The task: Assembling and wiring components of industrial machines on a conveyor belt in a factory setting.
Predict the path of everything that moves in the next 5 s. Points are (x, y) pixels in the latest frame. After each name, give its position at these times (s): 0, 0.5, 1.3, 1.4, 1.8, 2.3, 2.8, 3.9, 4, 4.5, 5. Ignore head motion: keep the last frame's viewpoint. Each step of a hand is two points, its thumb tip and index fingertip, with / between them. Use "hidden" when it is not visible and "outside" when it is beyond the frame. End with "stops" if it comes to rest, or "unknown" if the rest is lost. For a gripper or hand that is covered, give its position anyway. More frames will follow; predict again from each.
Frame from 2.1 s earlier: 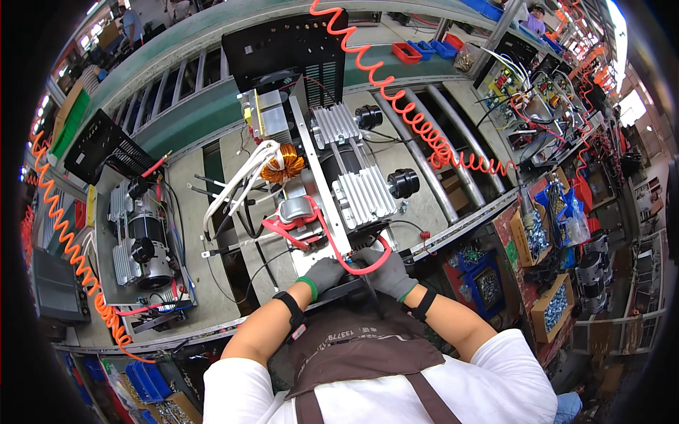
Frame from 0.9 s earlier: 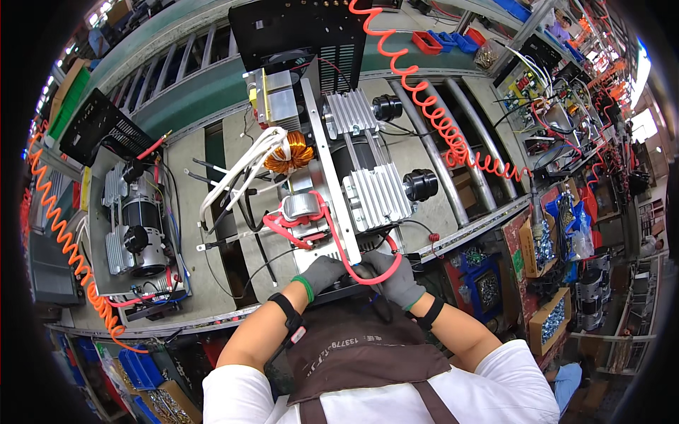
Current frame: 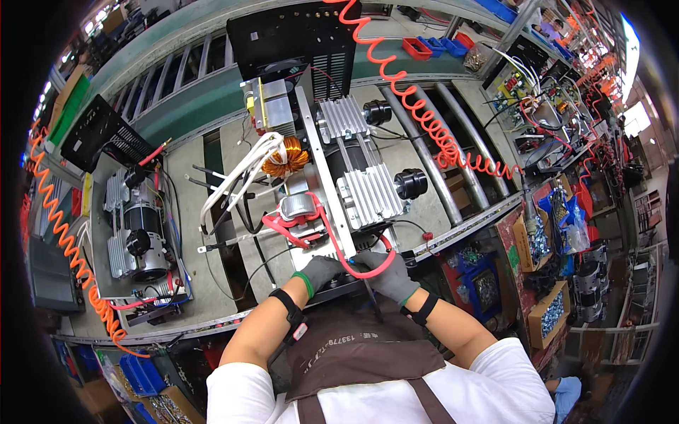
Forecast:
left hand: (341, 271)/(343, 272) (342, 272)/(345, 271) (353, 273)/(351, 271) (354, 277)/(351, 272) (357, 272)/(348, 272) (356, 272)/(342, 272) (365, 270)/(351, 261) (367, 270)/(349, 264) (367, 266)/(351, 262) stops
right hand: (359, 267)/(357, 259) (361, 267)/(356, 259) (360, 269)/(358, 259) (360, 268)/(359, 259) (359, 268)/(359, 260) (360, 265)/(357, 260) (359, 264)/(362, 253) (366, 254)/(371, 246) stops

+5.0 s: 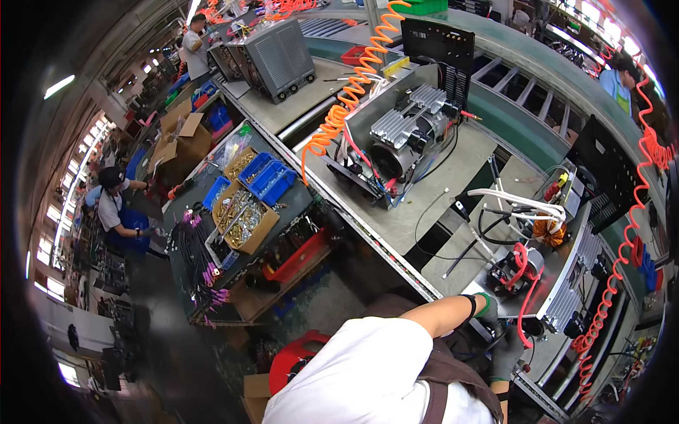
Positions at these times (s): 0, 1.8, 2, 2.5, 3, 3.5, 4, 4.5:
metal ratchet wrench: hidden (374, 263) (462, 293) (481, 309) stops
thick black cable: hidden (482, 338) (481, 336) (469, 330) (469, 327) stops
left hand: (493, 335)/(483, 321) (353, 262)/(362, 255) (434, 286)/(442, 282) (468, 298)/(472, 297) (472, 306)/(470, 304) (476, 310)/(475, 306) stops

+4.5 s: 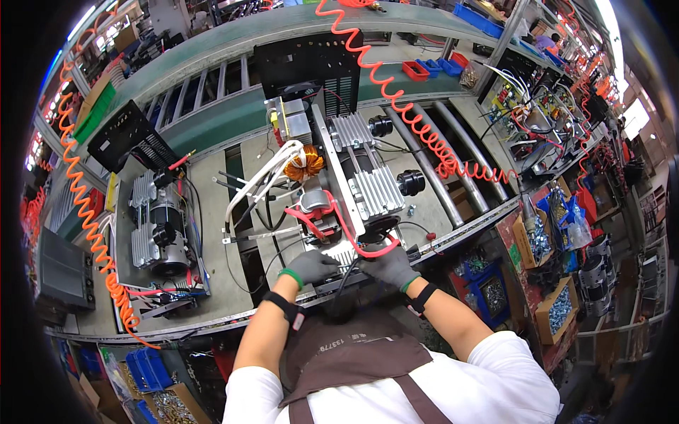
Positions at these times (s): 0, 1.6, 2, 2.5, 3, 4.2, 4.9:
thick black cable: (345, 281) (333, 284) (328, 283) stops
right hand: (360, 264)/(362, 254) (357, 262)/(362, 251) (358, 264)/(363, 251) (361, 266)/(360, 254) (387, 263)/(387, 254) (417, 211)/(413, 204) (378, 305)/(373, 301)

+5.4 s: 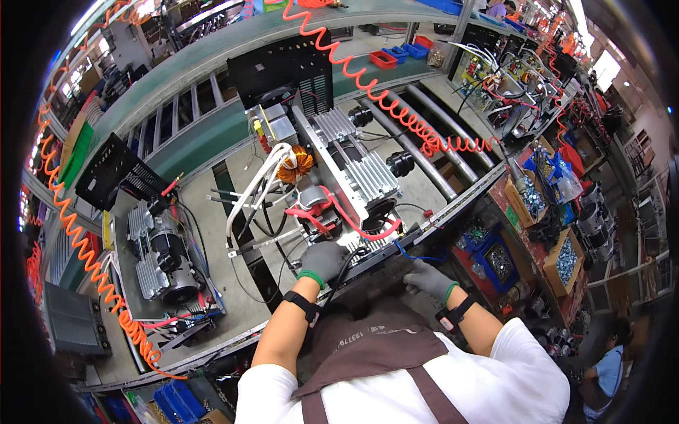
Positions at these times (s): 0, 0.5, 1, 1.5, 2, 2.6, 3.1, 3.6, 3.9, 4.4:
metal ratchet wrench: hidden hidden hidden hidden (255, 272) (202, 194) (308, 249) (346, 238) (312, 181) hidden
white sleeved cable pair: (254, 184) (254, 184) (254, 184) (254, 184) (254, 184) (242, 173) (300, 203) (330, 194) stops
left hand: (347, 260)/(346, 255) (344, 260)/(344, 258) (346, 259)/(345, 257) (340, 261)/(338, 261) (260, 276)/(250, 267) (203, 212)/(195, 210) (312, 267)/(304, 255) (353, 245)/(350, 241) (336, 186)/(333, 186) (335, 184)/(327, 185)
right hand: (405, 278)/(408, 272) (401, 279)/(404, 265) (397, 277)/(401, 255) (392, 281)/(386, 270) (355, 284)/(339, 274) (352, 291)/(335, 278) (315, 242)/(306, 216) (360, 277)/(361, 277) (359, 278)/(366, 284) (385, 259)/(395, 279)

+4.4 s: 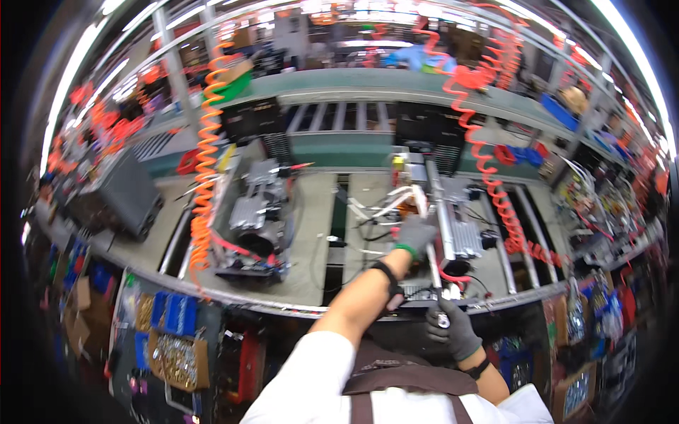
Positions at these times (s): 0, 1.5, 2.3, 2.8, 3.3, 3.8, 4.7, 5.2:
metal ratchet wrench: hidden (419, 201) (422, 199) (425, 260) (418, 268) (422, 266) (423, 267) (409, 260)
white sleeved cable pair: (429, 233) (432, 232) (421, 210) (428, 226) (415, 227) (416, 224) (417, 226) (408, 225)
thick black cable: hidden (414, 299) (416, 297) (394, 307) (394, 308) (394, 309) (392, 311) hidden
small silver bolt: (442, 320) hidden hidden hidden hidden (415, 308) (417, 310) hidden
left hand: (433, 230)/(426, 230) (419, 201)/(429, 207) (432, 224)/(434, 222) (425, 276)/(421, 268) (419, 287)/(417, 283) (422, 287)/(421, 284) (422, 288)/(421, 286) (406, 272)/(404, 263)
right hand: (443, 297)/(442, 316) (462, 299)/(462, 316) (437, 302)/(422, 319) (408, 295)/(398, 299) (428, 303)/(419, 299) (427, 300)/(411, 303) (424, 305)/(409, 308) (401, 283)/(397, 276)

